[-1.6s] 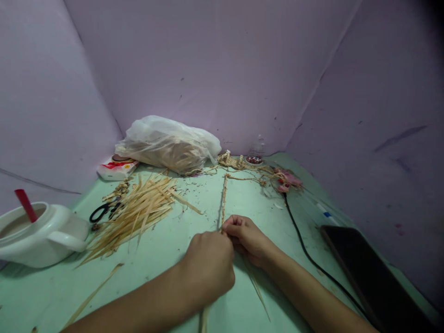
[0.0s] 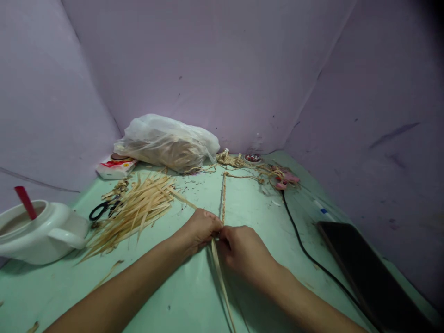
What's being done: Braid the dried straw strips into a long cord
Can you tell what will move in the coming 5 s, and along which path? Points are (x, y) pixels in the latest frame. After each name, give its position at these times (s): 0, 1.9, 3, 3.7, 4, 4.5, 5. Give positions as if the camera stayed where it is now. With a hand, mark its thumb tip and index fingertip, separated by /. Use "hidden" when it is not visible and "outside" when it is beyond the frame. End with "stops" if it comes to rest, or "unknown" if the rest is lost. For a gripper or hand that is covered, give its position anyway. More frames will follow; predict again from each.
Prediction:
right hand: (222, 245)/(219, 252) (221, 231)/(223, 232) (227, 239)/(227, 243) (227, 265)/(233, 274) (221, 223)/(221, 224) (220, 228)/(221, 231) (219, 231)/(222, 231)

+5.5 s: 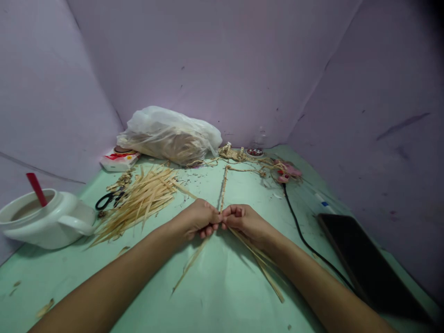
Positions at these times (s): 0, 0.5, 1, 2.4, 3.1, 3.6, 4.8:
left hand: (227, 220)/(223, 227) (218, 228)/(216, 227) (221, 229)/(221, 228) (216, 221)/(213, 229) (217, 223)/(209, 234) (216, 211)/(216, 209) (220, 227)/(216, 225)
right hand: (221, 223)/(224, 221) (231, 225)/(228, 228) (224, 244)/(226, 251) (219, 222)/(222, 222) (218, 218)/(222, 220) (220, 219)/(221, 219) (227, 229)/(225, 234)

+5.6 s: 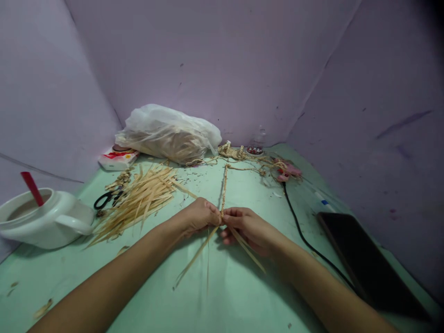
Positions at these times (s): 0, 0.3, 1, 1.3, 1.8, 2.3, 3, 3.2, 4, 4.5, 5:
right hand: (221, 218)/(223, 221) (223, 223)/(226, 225) (225, 225)/(227, 222) (223, 224)/(226, 224) (226, 226)/(223, 228) (227, 239)/(223, 246) (221, 224)/(224, 228) (222, 224)/(227, 230) stops

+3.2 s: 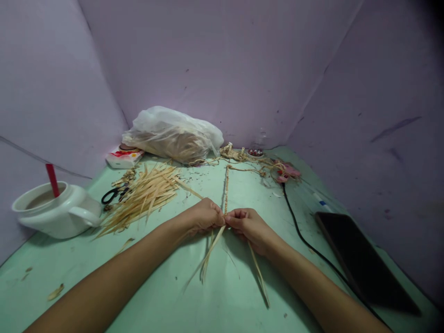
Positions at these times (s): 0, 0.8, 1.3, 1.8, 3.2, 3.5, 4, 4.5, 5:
single dried straw strip: (191, 190) (191, 190) (191, 190) (194, 191) (135, 173) (145, 140) (146, 76) (154, 238) (155, 247)
left hand: (223, 224)/(221, 225) (184, 200)/(186, 201) (158, 173)/(161, 174) (195, 198)/(200, 198) (130, 173)/(129, 176) (155, 123)/(156, 127) (155, 46)/(154, 53) (162, 212)/(166, 214) (168, 217)/(169, 215)

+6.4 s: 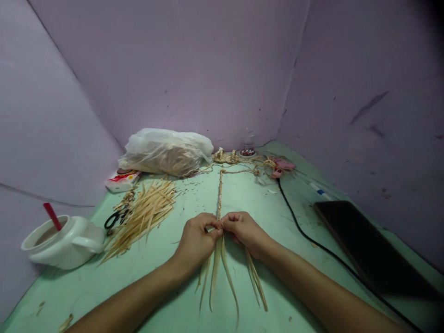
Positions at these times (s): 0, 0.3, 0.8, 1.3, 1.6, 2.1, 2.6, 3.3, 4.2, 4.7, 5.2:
single dried straw strip: (229, 276) (236, 270) (232, 268) (236, 265) (233, 268) (226, 267) (227, 272) hidden hidden hidden hidden
left hand: (219, 231)/(222, 231) (219, 232)/(216, 228) (218, 229)/(219, 228) (217, 225)/(216, 227) (219, 226)/(217, 229) (217, 232)/(216, 226) (216, 237)/(216, 243) (209, 230)/(209, 234) (219, 234)/(220, 233) (219, 228)/(214, 231) (221, 229)/(214, 234)

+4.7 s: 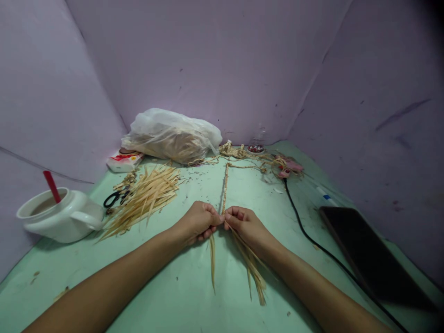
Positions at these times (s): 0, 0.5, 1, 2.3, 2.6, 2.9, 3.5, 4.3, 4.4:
left hand: (226, 219)/(220, 222) (227, 221)/(221, 225) (225, 220)/(222, 223) (224, 221)/(220, 223) (225, 222)/(221, 225) (222, 224)/(222, 227) (219, 234)/(217, 240) unknown

